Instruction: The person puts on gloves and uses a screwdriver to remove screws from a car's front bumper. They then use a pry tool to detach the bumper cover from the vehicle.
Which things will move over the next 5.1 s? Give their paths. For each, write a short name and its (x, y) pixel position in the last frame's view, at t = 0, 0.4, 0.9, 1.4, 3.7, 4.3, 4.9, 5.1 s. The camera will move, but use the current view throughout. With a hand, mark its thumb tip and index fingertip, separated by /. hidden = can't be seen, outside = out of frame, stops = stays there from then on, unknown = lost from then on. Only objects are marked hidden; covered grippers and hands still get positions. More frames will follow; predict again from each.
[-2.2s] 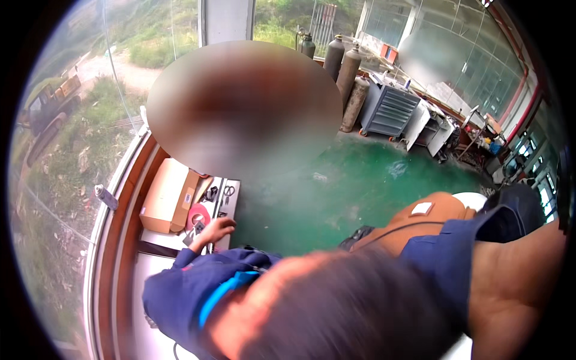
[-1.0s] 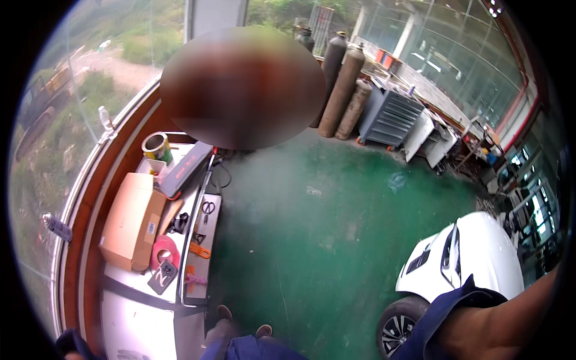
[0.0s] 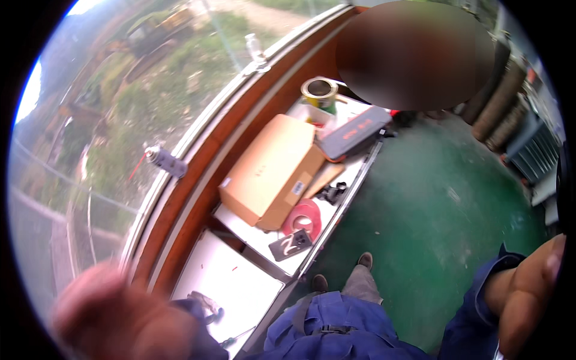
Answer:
black smartphone: (291, 245) (301, 244) (284, 244) (300, 334) hidden hidden hidden hidden
green-handled screwdriver: (236, 337) (236, 337) (236, 337) (236, 337) (236, 337) (223, 350) (245, 323) (206, 347)
pair of grey work gloves: (206, 307) (206, 307) (206, 307) (206, 307) (206, 307) (206, 307) (204, 327) outside
right hand: (507, 258)/(539, 235) (424, 226)/(424, 219) (381, 211)/(376, 206) (269, 313)/(270, 316) (271, 339)/(270, 331) (241, 348)/(236, 345) (241, 334)/(243, 319) (210, 355)/(204, 346)

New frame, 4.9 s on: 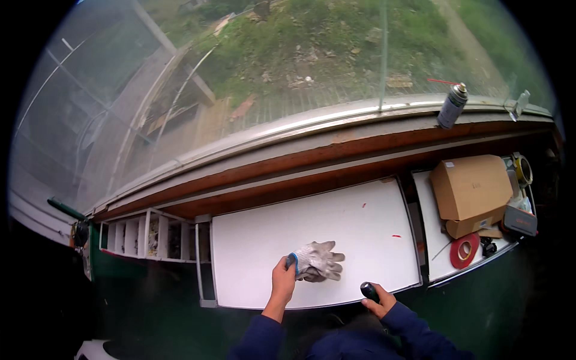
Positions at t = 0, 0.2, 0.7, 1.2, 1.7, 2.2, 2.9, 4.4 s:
green-handled screwdriver: (370, 292) (314, 291) (219, 354) (195, 354) (139, 354) (122, 347) (105, 338) (100, 327)
pair of grey work gloves: (316, 262) (266, 311) (242, 355) outside hidden hidden (119, 357) (99, 328)
left hand: (296, 262)/(299, 259) (244, 304)/(249, 300) (242, 356)/(240, 353) outside outside (137, 355)/(141, 355) outside/(123, 358) (101, 329)/(103, 329)
right hand: (362, 302)/(367, 286) (310, 302)/(308, 286) (229, 356)/(216, 350) (197, 349)/(201, 348) (153, 348)/(155, 347) (135, 358)/(138, 357) (113, 339)/(116, 342) (100, 329)/(103, 328)

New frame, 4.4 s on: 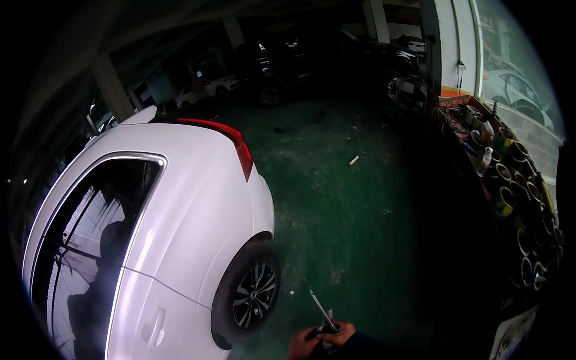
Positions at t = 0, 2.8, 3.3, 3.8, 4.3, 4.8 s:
green-handled screwdriver: (326, 317) hidden (279, 100) (258, 93) (261, 101) (267, 108)
pair of grey work gloves: (322, 345) (289, 116) (279, 106) (262, 97) (258, 102) (252, 94)
left hand: (319, 335)/(317, 328) (287, 108)/(290, 109) (278, 103)/(280, 106) (256, 97)/(260, 99) (254, 98)/(256, 99) (251, 94)/(252, 95)
right hand: (318, 336)/(323, 330) (292, 120)/(291, 123) (282, 108)/(282, 111) (260, 96)/(259, 97) (259, 104)/(260, 106) (266, 109)/(266, 110)

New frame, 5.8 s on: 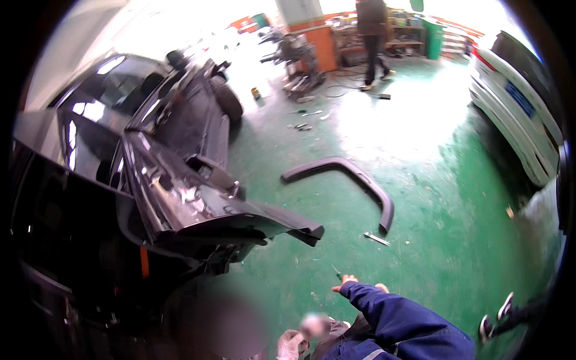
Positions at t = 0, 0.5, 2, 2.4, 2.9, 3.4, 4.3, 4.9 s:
pair of grey work gloves: (312, 327) (319, 330) (303, 307) (303, 309) hidden hidden hidden hidden
left hand: (300, 335)/(301, 336) (302, 322)/(307, 325) (309, 305)/(312, 303) (313, 315)/(307, 309) (328, 333)/(325, 326) (337, 350)/(335, 344) (352, 350)/(352, 350) (349, 347)/(350, 338)
right hand: (327, 291)/(341, 281) (332, 314)/(314, 315) (307, 307)/(310, 300) (307, 318)/(312, 312) (311, 309)/(309, 299) (327, 305)/(324, 302) (345, 312)/(356, 296) (376, 309)/(383, 298)

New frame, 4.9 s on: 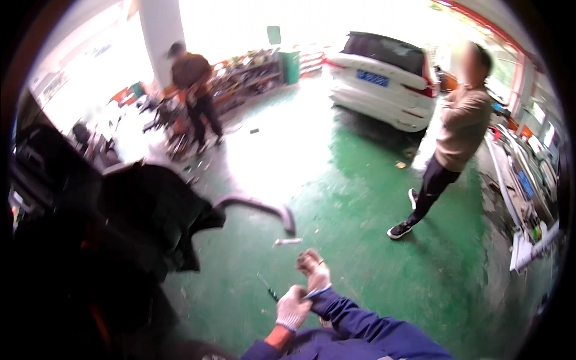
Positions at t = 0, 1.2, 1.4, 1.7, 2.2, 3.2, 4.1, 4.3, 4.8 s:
green-handled screwdriver: (269, 289) (269, 289) (269, 289) (269, 289) (269, 289) (264, 289) (312, 267) (285, 279) (258, 306)
left hand: (308, 298)/(303, 291) (315, 292)/(314, 285) (315, 299)/(313, 293) (319, 300)/(313, 291) (309, 284)/(303, 280) (273, 301)/(265, 305) (284, 306)/(282, 301) (283, 299)/(280, 295) (265, 317)/(259, 312)
right hand: (305, 259)/(306, 252) (315, 231)/(311, 223) (308, 241)/(307, 237) (311, 249)/(309, 248) (288, 258)/(289, 256) (314, 304)/(311, 300) (295, 274)/(292, 282) (293, 260)/(289, 266) (279, 257)/(275, 262)

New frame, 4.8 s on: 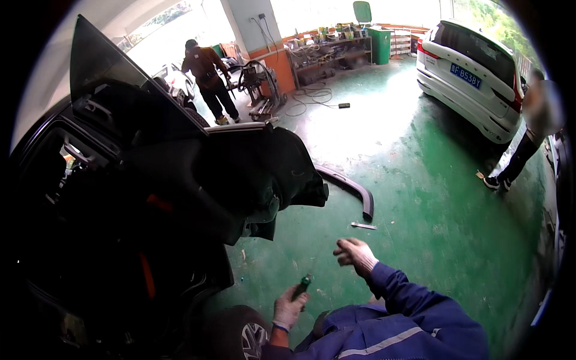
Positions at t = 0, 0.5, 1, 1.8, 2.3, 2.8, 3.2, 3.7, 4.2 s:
green-handled screwdriver: (305, 282) (289, 255) (285, 247) (285, 235) (296, 241) (296, 236) (295, 235) (286, 235) (285, 233)
left hand: (307, 294)/(304, 287) (289, 285)/(283, 278) (284, 281)/(277, 273) (293, 259)/(286, 252) (305, 258)/(296, 252) (299, 253)/(290, 245) (298, 252)/(294, 246) (292, 257)/(286, 250) (283, 254)/(275, 245)
right hand: (342, 240)/(337, 243) (315, 204)/(308, 203) (303, 210)/(305, 201) (306, 210)/(306, 205) (308, 206)/(307, 205) (307, 206)/(307, 204) (307, 207)/(307, 205) (317, 210)/(319, 210) (303, 202)/(303, 184)

